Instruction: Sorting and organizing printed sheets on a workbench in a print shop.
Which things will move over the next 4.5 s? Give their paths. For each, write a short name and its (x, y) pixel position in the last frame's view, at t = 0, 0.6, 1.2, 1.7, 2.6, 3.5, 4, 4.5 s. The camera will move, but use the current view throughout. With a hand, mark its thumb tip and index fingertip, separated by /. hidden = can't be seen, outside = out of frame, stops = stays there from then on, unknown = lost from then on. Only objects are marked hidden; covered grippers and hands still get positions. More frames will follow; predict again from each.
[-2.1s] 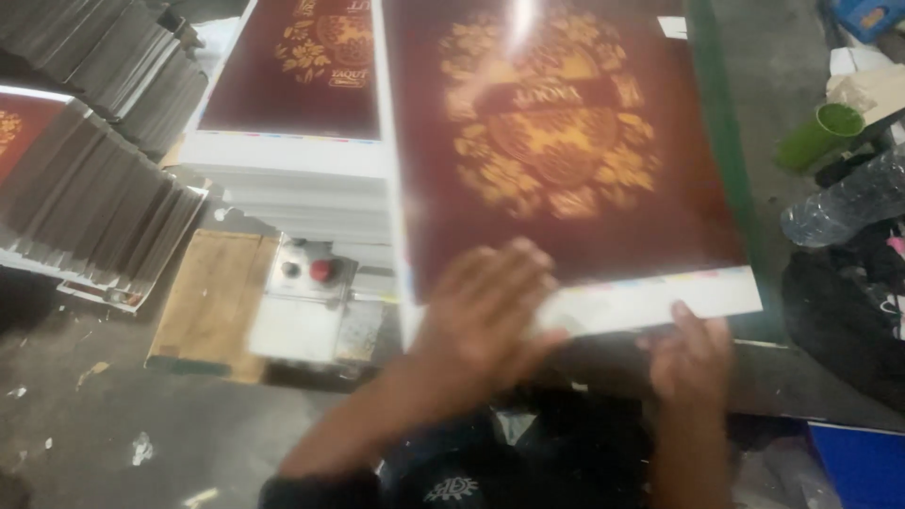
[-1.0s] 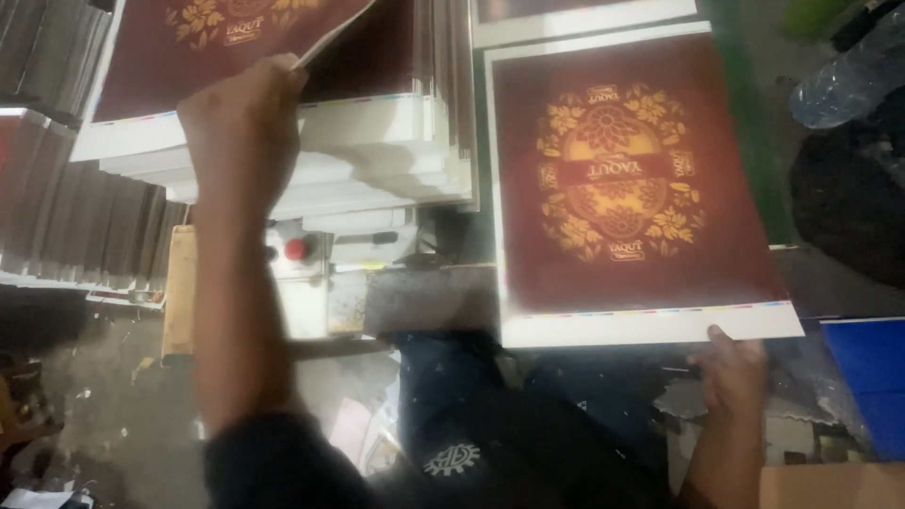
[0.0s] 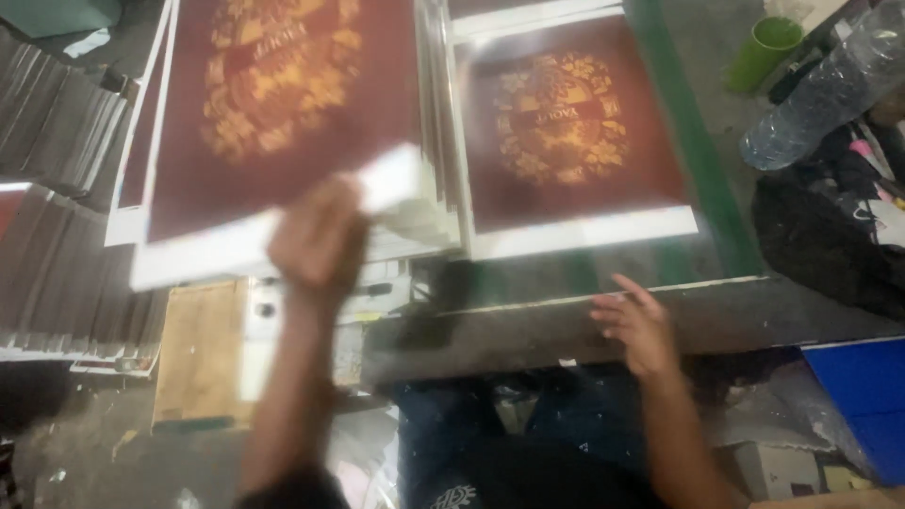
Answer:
maroon and gold printed sheet: (280, 85) (434, 144) (603, 195) (583, 193) (585, 110) (585, 110) (585, 110) hidden
maroon and gold printed sheet: (131, 156) (131, 156) (131, 156) (281, 118) (348, 127) (604, 167) (606, 222) (589, 167)
maroon and gold printed sheet: hidden hidden hidden hidden hidden (336, 146) (318, 127) (335, 129)
left hand: (359, 199)/(357, 190) (518, 349)/(498, 287) (357, 208)/(343, 187) (367, 210)/(354, 210) (478, 271)/(482, 245) (393, 271)/(387, 231) (252, 218)/(269, 197) (293, 225)/(303, 207)
right hand: (619, 294)/(618, 275) (624, 277)/(626, 255) (730, 352)/(742, 326) (711, 320)/(717, 301) (609, 282)/(601, 254) (748, 335)/(762, 298) (749, 355)/(762, 326) (712, 270)/(722, 252)

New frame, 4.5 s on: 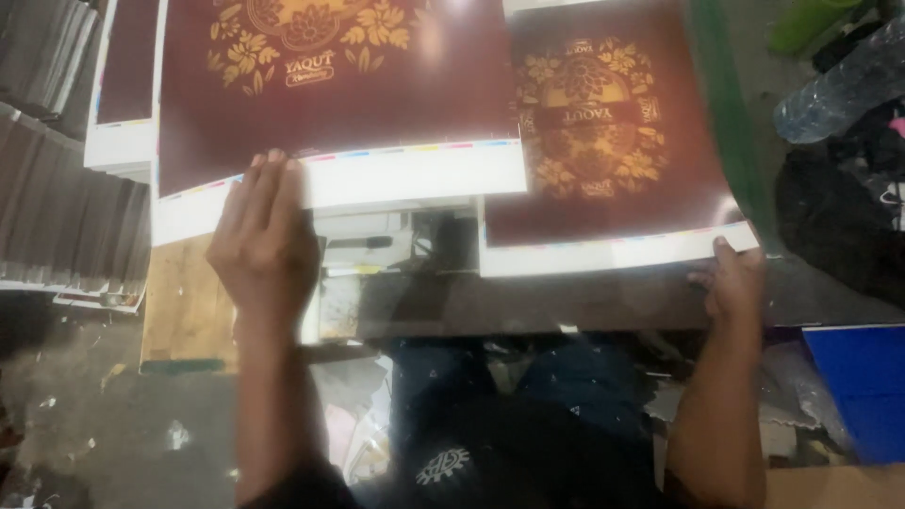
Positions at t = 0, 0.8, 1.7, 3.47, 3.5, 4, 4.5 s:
maroon and gold printed sheet: (601, 127) (678, 85) (678, 85) hidden hidden hidden hidden
maroon and gold printed sheet: (332, 71) (457, 69) (622, 188) hidden hidden hidden hidden
maroon and gold printed sheet: (124, 71) (124, 71) (249, 74) (469, 196) (478, 192) (557, 187) (601, 184)
maroon and gold printed sheet: hidden hidden hidden (297, 56) (297, 56) (297, 56) (375, 25)
left hand: (285, 181)/(297, 161) (503, 283)/(502, 233) (366, 141)/(333, 123) (499, 164)/(479, 111) (479, 152)/(458, 103) (433, 121)/(393, 84) (382, 73)/(377, 62)
right hand: (720, 241)/(731, 223) (637, 227)/(615, 219) (734, 331)/(741, 316) unknown

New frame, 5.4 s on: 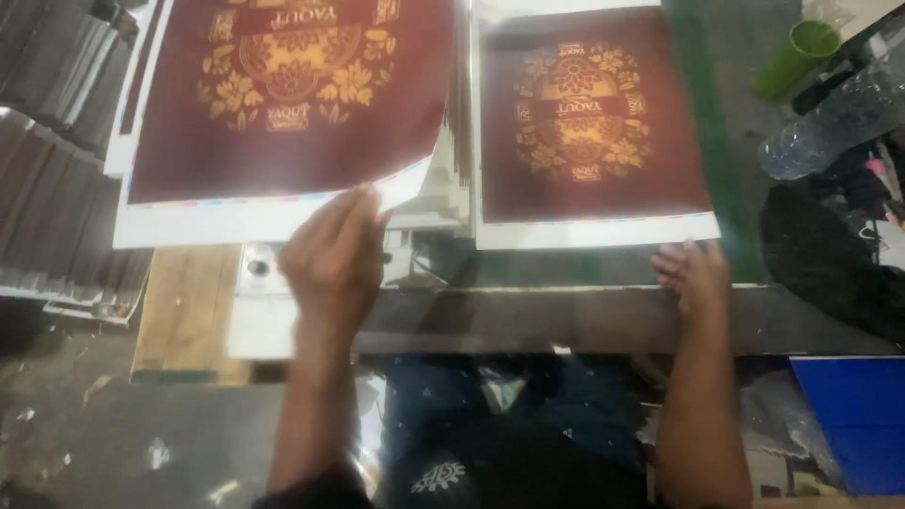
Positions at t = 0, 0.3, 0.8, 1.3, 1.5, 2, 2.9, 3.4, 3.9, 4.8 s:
maroon and gold printed sheet: (587, 120) (610, 82) (610, 82) hidden hidden hidden hidden hidden hidden hidden
maroon and gold printed sheet: (290, 78) (349, 85) (498, 86) (608, 163) (612, 196) (592, 157) hidden hidden hidden hidden
maroon and gold printed sheet: (124, 99) (124, 99) (124, 99) (124, 99) (293, 61) (300, 64) (441, 155) (597, 171) (610, 202) (587, 112)
left hand: (384, 204)/(375, 192) (500, 247)/(486, 232) (485, 264)/(460, 216) (388, 173)/(343, 116) (374, 148)/(343, 138) (347, 111)/(350, 131) (519, 295)/(499, 266) (254, 241)/(238, 244) (265, 237)/(256, 238) (387, 153)/(339, 86)
right hand: (689, 242)/(697, 237) (591, 264)/(586, 240) (653, 264)/(652, 248) (731, 332)/(740, 307) (736, 344)/(747, 325) (699, 283)/(705, 268) (631, 277)/(626, 259) (713, 342)/(715, 323) (721, 356)/(730, 338) (687, 241)/(686, 233)

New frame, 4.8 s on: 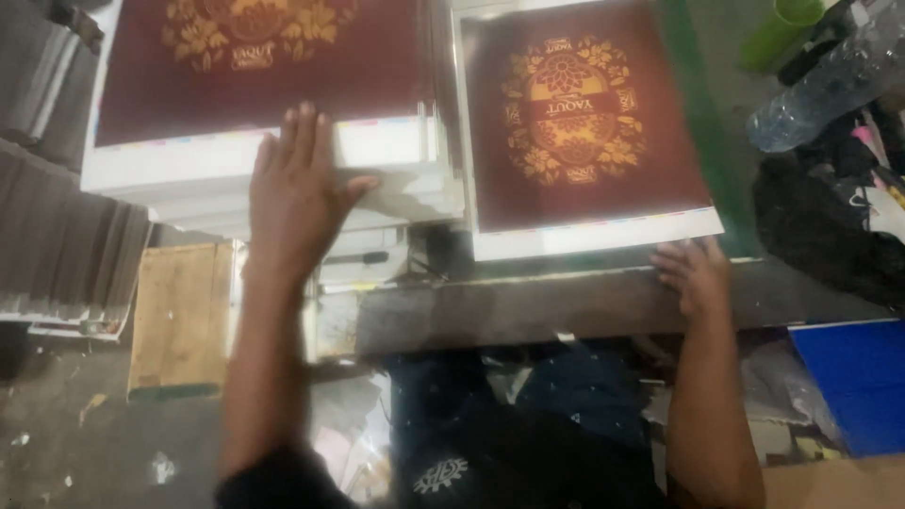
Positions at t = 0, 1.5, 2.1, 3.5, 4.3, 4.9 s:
maroon and gold printed sheet: (577, 116) outside hidden hidden hidden hidden
maroon and gold printed sheet: (262, 64) (601, 157) (584, 129) (555, 11) hidden hidden
maroon and gold printed sheet: hidden (266, 49) (259, 59) (594, 170) (579, 147) (557, 3)
maroon and gold printed sheet: hidden hidden (105, 94) (105, 94) (297, 101) (405, 128)
left hand: (371, 179)/(316, 113) (360, 168)/(335, 110) (325, 124)/(326, 142) (347, 170)/(312, 108) (369, 188)/(360, 192) (522, 284)/(502, 267)
right hand: (687, 241)/(685, 232) (714, 311)/(712, 304) (686, 243)/(687, 232) (714, 317)/(719, 298) (689, 254)/(694, 242) (592, 284)/(587, 252)

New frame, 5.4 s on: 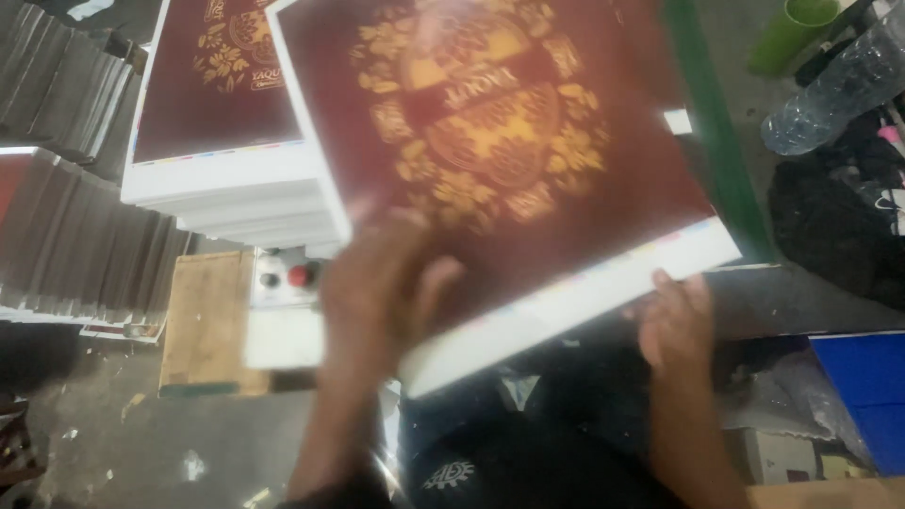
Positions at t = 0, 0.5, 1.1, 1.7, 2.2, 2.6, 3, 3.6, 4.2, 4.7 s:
maroon and gold printed sheet: (484, 127) (596, 183) (582, 155) (635, 50) (635, 50) (635, 50) (635, 50) hidden hidden hidden
maroon and gold printed sheet: (219, 78) (219, 78) (245, 74) (331, 92) (454, 106) (578, 158) (596, 194) (581, 127) (628, 82) hidden
maroon and gold printed sheet: hidden hidden hidden (152, 99) (152, 99) (152, 99) (264, 76) (252, 80) (402, 114) (566, 143)
left hand: (452, 263)/(427, 222) (374, 176)/(320, 124) (319, 136)/(324, 132) (471, 241)/(451, 244) (479, 263)/(454, 232) (384, 177)/(332, 120) (362, 149)/(344, 132) (330, 139)/(331, 152) (557, 303)/(533, 265) (386, 180)/(342, 130)
right hand: (656, 273)/(667, 236) (728, 333)/(737, 309) (684, 270)/(695, 254) (617, 270)/(616, 248) (643, 254)/(647, 235) (724, 319)/(727, 298) (727, 326)/(735, 311) (695, 257)/(705, 244) (596, 260)/(584, 237) (717, 311)/(725, 281)

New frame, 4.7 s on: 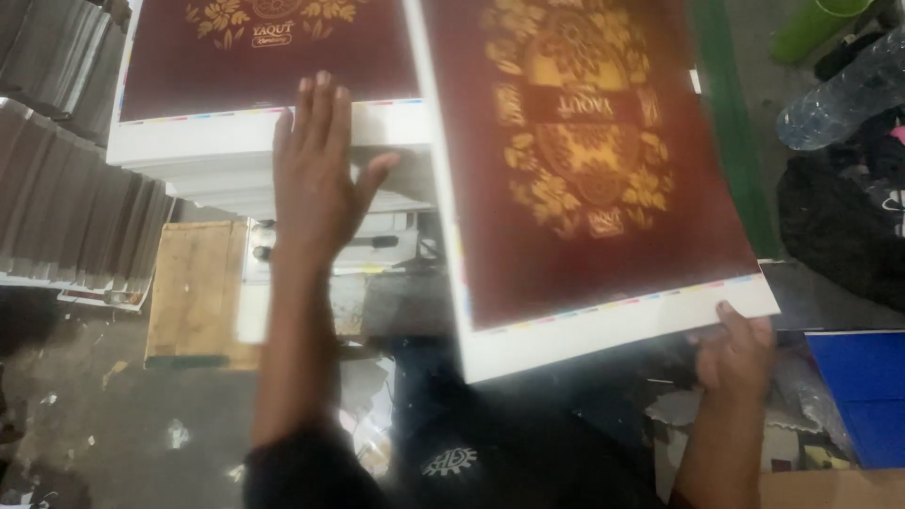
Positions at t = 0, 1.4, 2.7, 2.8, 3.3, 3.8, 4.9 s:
maroon and gold printed sheet: (587, 127) (584, 19) (584, 19) (584, 19) hidden hidden hidden
maroon and gold printed sheet: (262, 57) (340, 82) (615, 178) (606, 174) (594, 108) (650, 83) (650, 83)
maroon and gold printed sheet: hidden (135, 79) (267, 54) (267, 53) (204, 46) (397, 84) (618, 187)
left hand: (393, 158)/(349, 101) (480, 196)/(462, 196) (363, 137)/(338, 106) (357, 129)/(338, 115) (287, 52)/(296, 68) (530, 228)/(525, 211) (379, 148)/(345, 117)
right hand: (722, 306)/(732, 276) (631, 258)/(633, 234) (739, 323)/(750, 302) (732, 315)/(741, 296) (707, 233)/(714, 220) (600, 252)/(589, 222) (737, 327)/(740, 317)

